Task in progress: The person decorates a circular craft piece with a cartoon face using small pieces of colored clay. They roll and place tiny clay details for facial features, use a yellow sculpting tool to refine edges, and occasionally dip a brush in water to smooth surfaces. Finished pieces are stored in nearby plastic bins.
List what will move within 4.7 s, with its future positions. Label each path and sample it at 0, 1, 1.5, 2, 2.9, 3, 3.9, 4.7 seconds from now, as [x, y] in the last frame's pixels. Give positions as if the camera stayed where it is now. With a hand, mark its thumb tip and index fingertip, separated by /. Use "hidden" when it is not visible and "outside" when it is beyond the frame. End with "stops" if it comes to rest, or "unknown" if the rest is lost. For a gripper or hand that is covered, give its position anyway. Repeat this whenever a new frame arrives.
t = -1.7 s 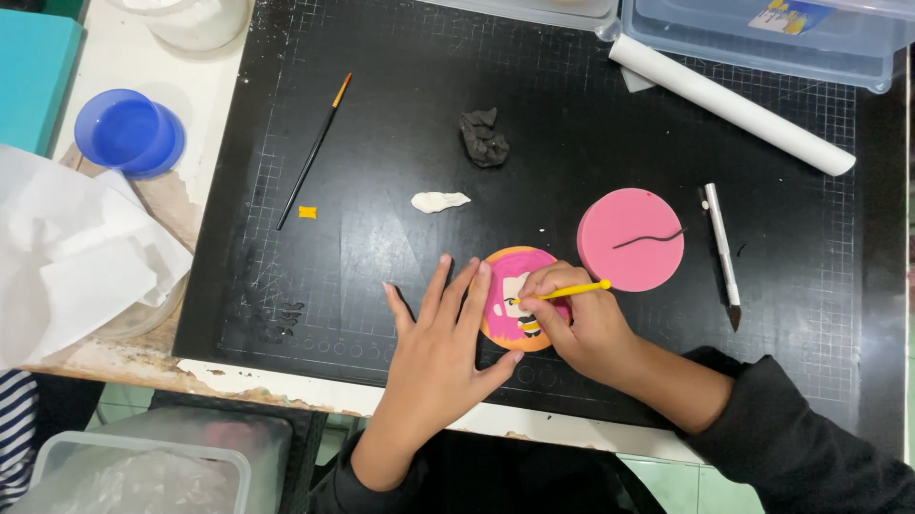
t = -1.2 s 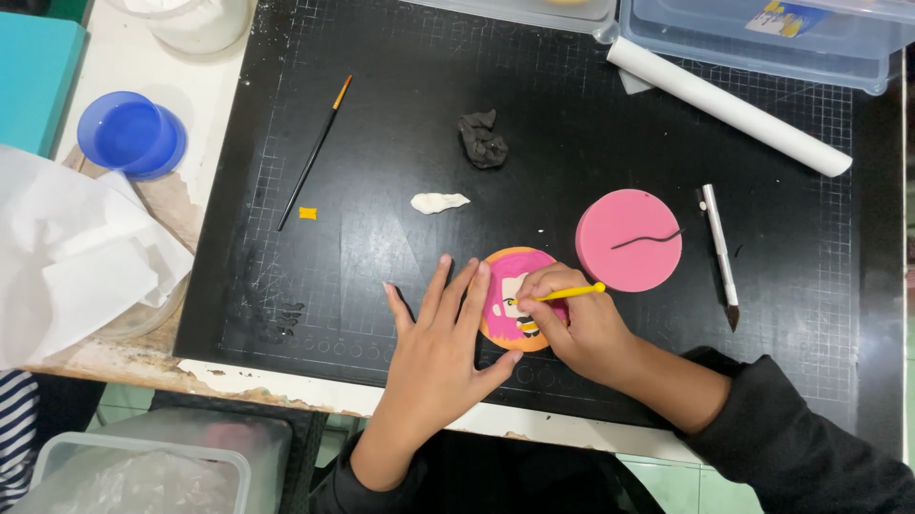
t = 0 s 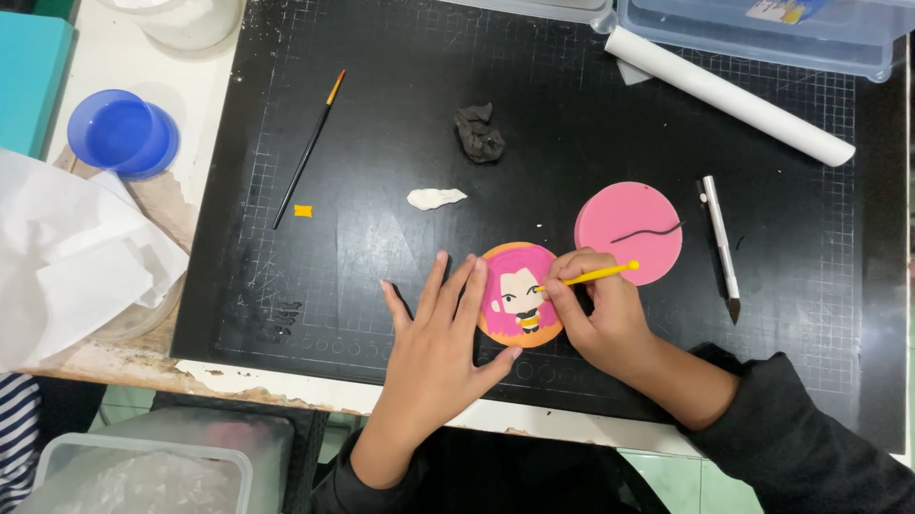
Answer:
yellow sculpting tool: [589, 277] [569, 285] [559, 288] [562, 292] [526, 218] stops
white clay lump: [435, 198] [435, 198] [435, 198] [435, 198] [435, 198] [435, 198] [479, 252] [467, 263]
left hand: [519, 348]/[481, 263] [517, 349]/[481, 263] [517, 348]/[482, 264] [516, 348]/[482, 263] [468, 305]/[447, 239] [442, 263]/[429, 205] [501, 233]/[508, 217] [497, 241]/[505, 245]
right hand: [545, 291]/[560, 271] [528, 298]/[538, 283] [521, 301]/[530, 288] [517, 302]/[525, 288] [551, 157]/[559, 89] [538, 161]/[533, 122] [509, 227]/[509, 217] [508, 237]/[501, 235]

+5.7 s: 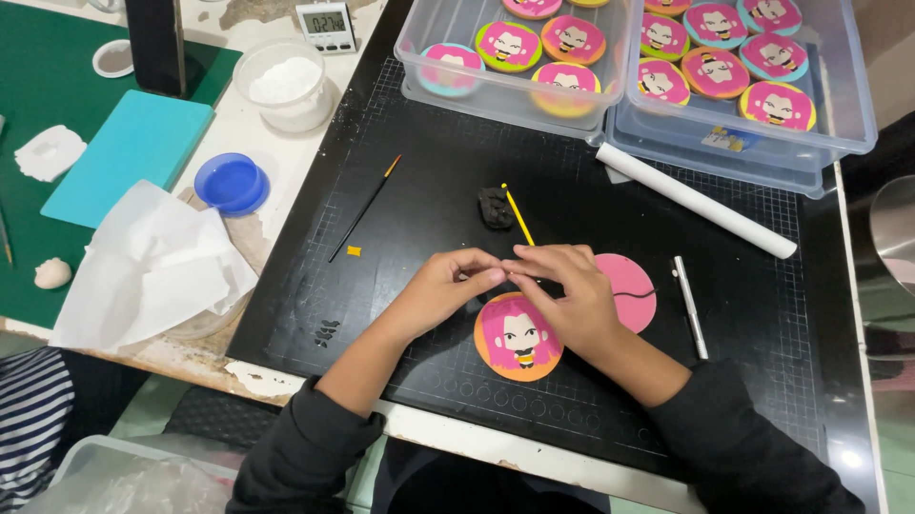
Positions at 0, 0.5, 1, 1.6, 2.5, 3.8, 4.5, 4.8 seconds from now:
left hand: [506, 274]/[510, 268] [505, 272]/[507, 267] [504, 280]/[506, 275] [467, 266]/[469, 265] [472, 301]/[476, 275] [450, 314]/[489, 304] stops
right hand: [516, 274]/[515, 251] [512, 274]/[508, 264] [511, 281]/[508, 279] [523, 271]/[516, 270] [540, 310]/[545, 313] [526, 443]/[495, 388] [546, 436]/[506, 394] [546, 437]/[508, 391]

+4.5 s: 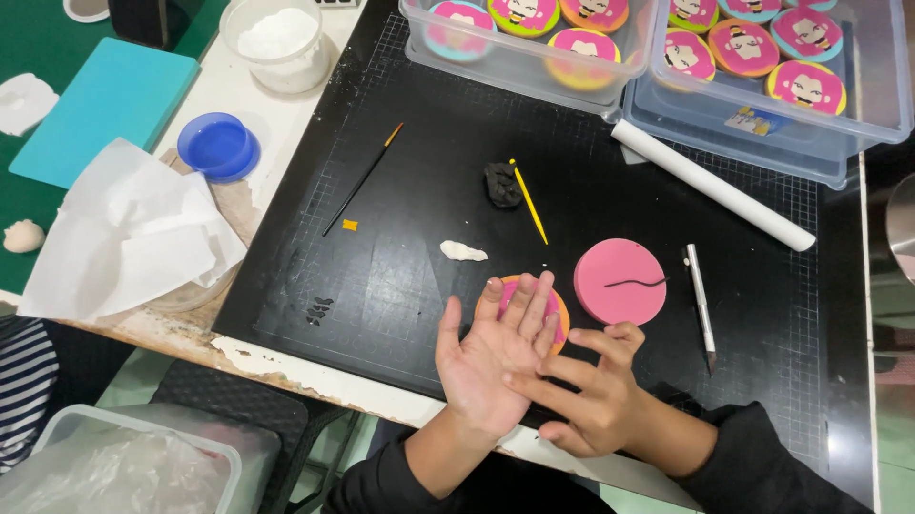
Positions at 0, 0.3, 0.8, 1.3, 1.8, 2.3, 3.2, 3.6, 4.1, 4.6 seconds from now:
left hand: [455, 297]/[497, 288] [460, 296]/[502, 289] [462, 300]/[504, 293] [462, 300]/[504, 293] [464, 297]/[507, 291] [469, 299]/[514, 291] [375, 302]/[408, 284] stops
right hand: [552, 432]/[510, 385] [552, 433]/[512, 382] [563, 427]/[517, 376] [559, 422]/[514, 372] [541, 362]/[524, 354] [532, 355]/[523, 367] [526, 320]/[521, 319] [528, 326]/[524, 323] [531, 337]/[523, 326] [531, 337]/[522, 326]

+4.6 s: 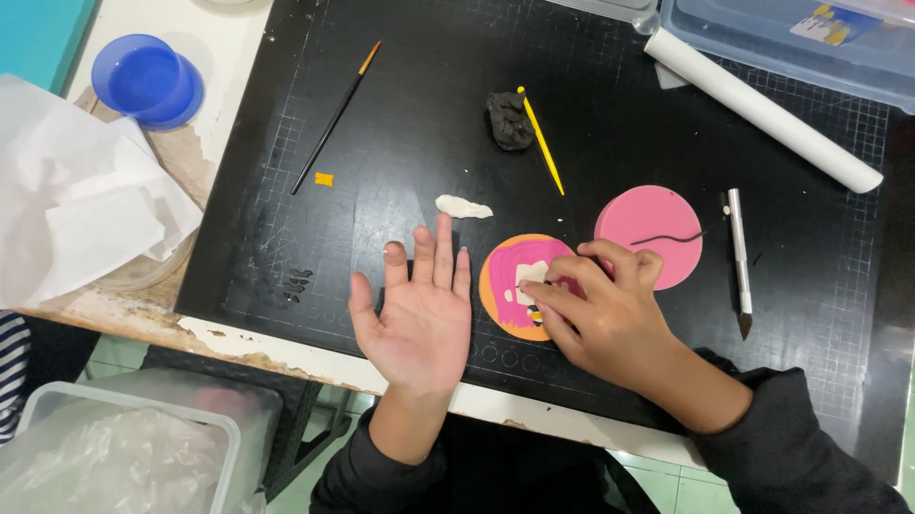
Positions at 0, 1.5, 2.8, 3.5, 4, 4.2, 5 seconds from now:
left hand: [354, 277]/[392, 257] [351, 277]/[390, 255] [472, 292]/[533, 283] [444, 273]/[492, 273] [490, 285]/[538, 289] [495, 289]/[541, 292] [538, 349]/[540, 351]
right hand: [542, 305]/[532, 293] [548, 302]/[537, 291] [569, 334]/[567, 325] [523, 379]/[509, 334] [516, 350]/[523, 349] [519, 347]/[525, 355] [551, 348]/[559, 346]

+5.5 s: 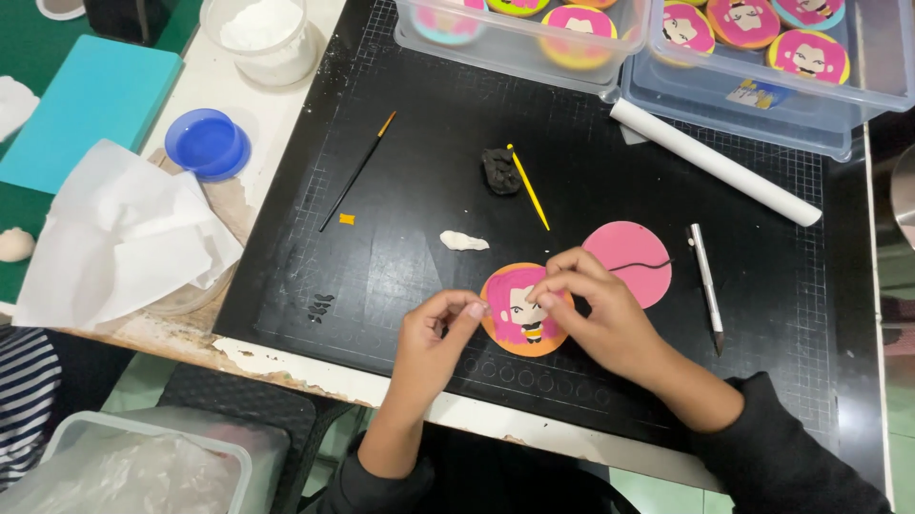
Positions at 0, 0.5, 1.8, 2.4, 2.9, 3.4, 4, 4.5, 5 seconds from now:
left hand: [481, 307]/[489, 305] [447, 290]/[459, 290] [438, 304]/[473, 302] [456, 293]/[501, 290] [459, 290]/[501, 292] [456, 293]/[499, 292] [462, 295]/[505, 297] stops
right hand: [544, 296]/[535, 301] [480, 253]/[479, 245] [507, 355]/[507, 350] [553, 407]/[519, 349] [555, 413]/[518, 370] [553, 425]/[514, 373] [556, 426]/[516, 369] [551, 426]/[515, 372] [559, 428]/[519, 373]

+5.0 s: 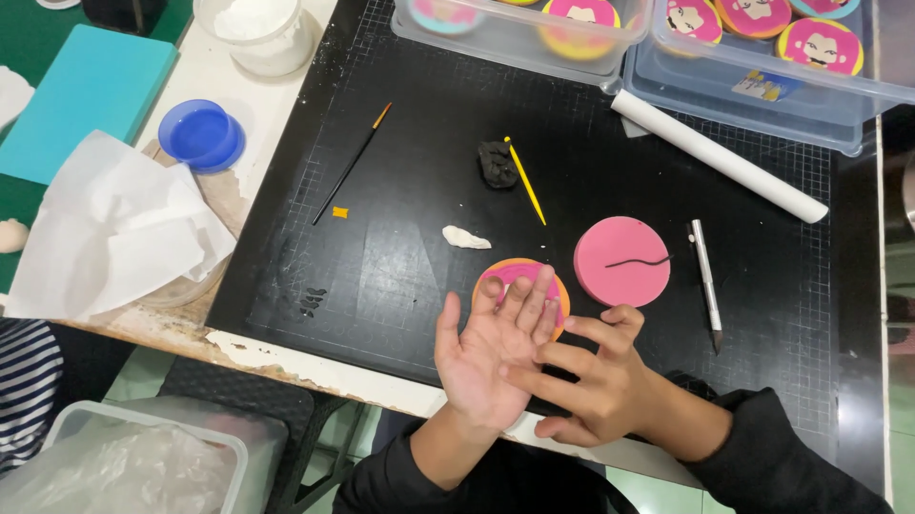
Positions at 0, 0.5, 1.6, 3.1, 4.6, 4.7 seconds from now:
left hand: [454, 294]/[496, 296] [467, 292]/[506, 296] [403, 309]/[435, 306] [350, 324]/[381, 320] stops
right hand: [546, 433]/[508, 375] [527, 361]/[521, 360] [556, 309]/[562, 302] [547, 309]/[543, 304] [549, 317]/[544, 306] [552, 315]/[545, 304]

